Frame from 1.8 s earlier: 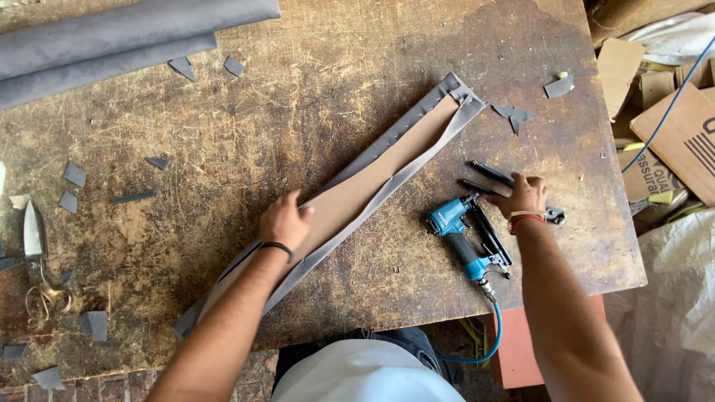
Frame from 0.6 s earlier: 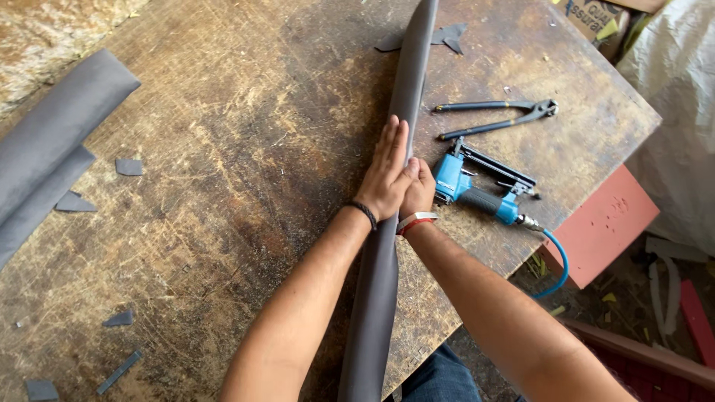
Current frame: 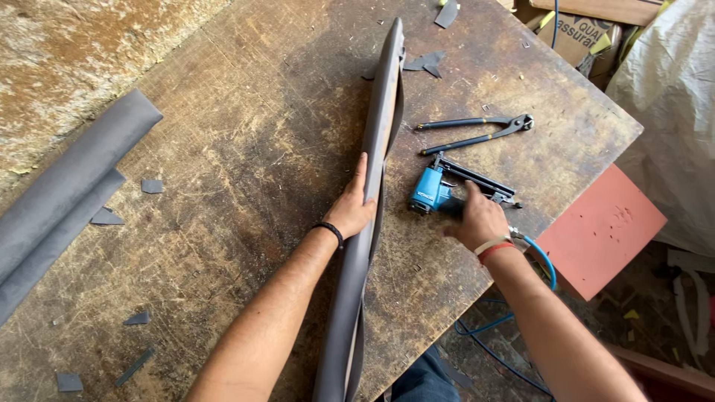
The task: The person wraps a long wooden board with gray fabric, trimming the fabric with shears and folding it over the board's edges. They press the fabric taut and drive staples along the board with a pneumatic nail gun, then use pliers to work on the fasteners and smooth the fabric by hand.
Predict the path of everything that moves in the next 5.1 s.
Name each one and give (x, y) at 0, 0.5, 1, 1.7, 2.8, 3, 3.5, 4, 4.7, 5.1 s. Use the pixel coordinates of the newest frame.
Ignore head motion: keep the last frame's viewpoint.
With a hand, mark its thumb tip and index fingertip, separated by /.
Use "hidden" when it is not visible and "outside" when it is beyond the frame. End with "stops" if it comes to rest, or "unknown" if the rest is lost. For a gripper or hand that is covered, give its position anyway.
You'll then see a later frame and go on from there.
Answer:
long board wrapped in gray fabric: (366, 212) (363, 213) (364, 215) (371, 236) (366, 228) (364, 230) (363, 227) (363, 232) (375, 236) (374, 248)
blue pneumatic staple gun: (456, 192) (423, 169) (412, 192) (452, 202) (446, 195) (440, 193) (408, 212) (400, 233) (452, 226) (452, 226)
left hand: (376, 201)/(362, 148) (369, 204)/(354, 154) (373, 218)/(357, 153) (368, 224)/(358, 192) (368, 248)/(356, 197) (364, 245)/(351, 194) (359, 243)/(348, 192) (362, 252)/(346, 191) (360, 290)/(353, 254) (396, 261)/(380, 219)
right hand: (445, 222)/(469, 177) (424, 194)/(425, 191) (416, 216)/(423, 214) (391, 232)/(380, 243) (420, 216)/(441, 183) (442, 216)/(447, 177) (403, 223)/(415, 225) (402, 248)/(420, 239) (384, 257)/(377, 268) (387, 261)/(377, 261)

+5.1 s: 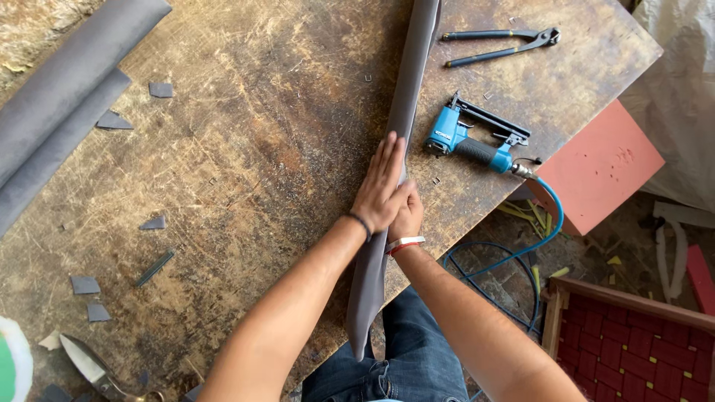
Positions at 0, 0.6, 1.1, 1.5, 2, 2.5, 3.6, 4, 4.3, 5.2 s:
long board wrapped in gray fabric: (391, 165) (389, 141) (383, 131) (380, 140) (380, 149) (390, 137) (404, 138) (401, 128) stops
blue pneumatic staple gun: (476, 137) (476, 137) (457, 124) (422, 158) (409, 191) (472, 145) (482, 154) (474, 145) (446, 164) (427, 189)
left hand: (415, 174)/(400, 132) (380, 206)/(366, 153) (373, 199)/(362, 147) (369, 199)/(359, 147) (370, 211)/(358, 148) (379, 194)/(362, 144) (399, 221)/(380, 182) (386, 223)/(372, 171) (378, 218)/(366, 168) (375, 228)/(364, 167)
right hand: (402, 181)/(391, 181) (410, 163)/(414, 151) (445, 148)/(457, 100) (418, 175)/(429, 165) (406, 206)/(427, 201) (436, 173)/(445, 148) (397, 194)/(390, 203) (445, 172)/(466, 137) (440, 189)/(454, 165) (426, 207)/(435, 193)

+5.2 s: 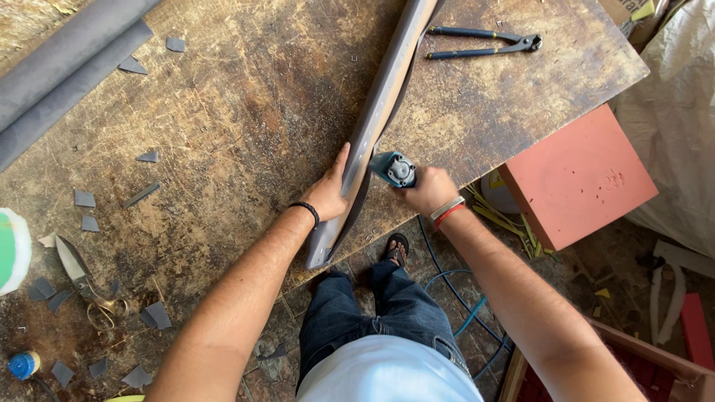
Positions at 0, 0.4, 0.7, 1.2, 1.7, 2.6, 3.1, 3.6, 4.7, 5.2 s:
long board wrapped in gray fabric: (378, 112) (384, 114) (387, 128) (389, 110) (382, 96) (380, 96) (378, 103) (376, 109) (377, 99) (347, 83)
blue pneumatic staple gun: (394, 172) (439, 153) (439, 153) (439, 153) (429, 133) (377, 189) (365, 219) (358, 239) (464, 129) (464, 129)
left hand: (344, 203)/(343, 145) (367, 192)/(352, 151) (341, 230)/(339, 203) (352, 227)/(342, 185) (342, 212)/(334, 164) (336, 213)/(330, 165) (339, 219)/(331, 164) (327, 250)/(316, 197) (281, 252)/(281, 211) (199, 200)/(178, 176)
right hand: (395, 191)/(408, 181) (380, 192)/(373, 206) (374, 209)/(363, 214) (360, 198)/(353, 205) (428, 152)/(441, 102) (379, 200)/(390, 195) (367, 229)/(377, 220) (368, 252)/(387, 249) (413, 125)/(394, 89) (368, 73)/(353, 54)

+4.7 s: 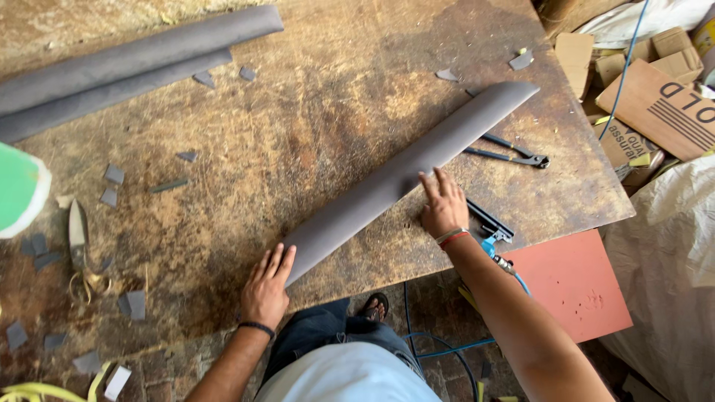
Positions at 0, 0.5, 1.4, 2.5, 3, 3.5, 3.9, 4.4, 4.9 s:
long board wrapped in gray fabric: (404, 176) (382, 155) (373, 164) (365, 200) (359, 202) (347, 207) (343, 205) (339, 205) (345, 203)
blue pneumatic staple gun: (487, 229) (487, 229) (487, 229) (487, 229) (487, 229) (470, 233) (462, 190) (438, 126) (425, 146)
left hand: (278, 285)/(292, 246) (221, 215)/(213, 189) (356, 169)/(362, 150) (408, 142)/(405, 122) (400, 158)/(397, 129) (393, 153)/(397, 111) (390, 154)/(395, 113) (386, 159)/(392, 116) (383, 161)/(394, 113)
right hand: (428, 206)/(421, 172) (402, 153)/(394, 135) (383, 164)/(370, 172) (434, 126)/(420, 129) (424, 122)/(414, 126) (429, 269)/(473, 230) (446, 217)/(454, 215) (427, 148)/(443, 155) (419, 170)/(432, 174)

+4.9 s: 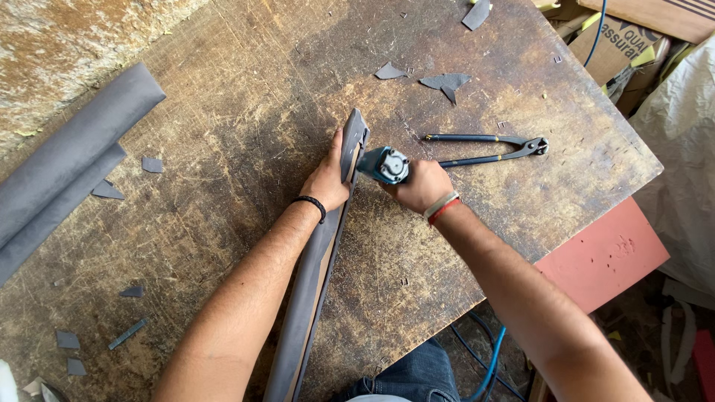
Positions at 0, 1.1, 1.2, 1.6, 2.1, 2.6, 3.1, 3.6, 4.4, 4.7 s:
long board wrapped in gray fabric: (320, 255) (329, 257) (330, 261) (321, 265) (318, 262) (318, 266) (315, 270) (316, 269) (338, 241) (339, 235)
blue pneumatic staple gun: (384, 168) (422, 197) (422, 197) (422, 197) (399, 185) (376, 198) (365, 228) (400, 210) (433, 217) (433, 217)
left hand: (345, 187)/(336, 127) (379, 161)/(358, 124) (364, 179)/(347, 144) (346, 223)/(333, 174) (340, 220)/(329, 171) (339, 221)/(328, 170) (342, 235)/(324, 169) (333, 232)/(321, 171) (328, 248)/(324, 213) (352, 225)/(338, 184)
right hand: (389, 187)/(406, 181) (360, 185)/(354, 178) (362, 178)/(351, 183) (359, 200)/(369, 196) (394, 201)/(411, 184) (378, 210)/(400, 205) (370, 241)/(392, 235) (401, 225)/(408, 195) (361, 210)/(348, 216) (356, 210)/(347, 220)

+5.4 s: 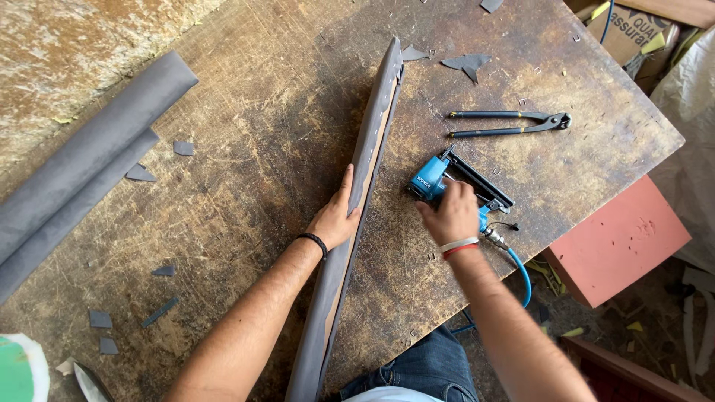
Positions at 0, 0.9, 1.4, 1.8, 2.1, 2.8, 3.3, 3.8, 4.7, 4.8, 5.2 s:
long board wrapped in gray fabric: (349, 221) (348, 226) (349, 226) (358, 204) (377, 201) (367, 209) (362, 203) (372, 200) (371, 204) (372, 205) (374, 216)
blue pneumatic staple gun: (456, 188) (395, 190) (391, 207) (460, 188) (460, 188) (460, 188) (460, 188) (448, 170) (404, 209) (407, 213) (402, 237)
left hand: (360, 209)/(346, 162) (357, 212)/(345, 161) (355, 224)/(344, 161) (374, 177)/(358, 129) (360, 242)/(353, 215) (390, 169)/(373, 131) (363, 211)/(351, 166) (376, 213)/(371, 160) (370, 225)/(362, 163) (381, 233)/(357, 180) (366, 254)/(349, 209)
right hand: (416, 205)/(444, 180) (394, 206)/(411, 202) (397, 227)/(413, 224) (408, 203)/(417, 186) (399, 181)/(386, 189) (385, 177)/(375, 180) (398, 190)/(408, 184) (439, 193)/(453, 181) (409, 225)/(431, 223) (410, 230)/(429, 229) (408, 255)/(430, 254)

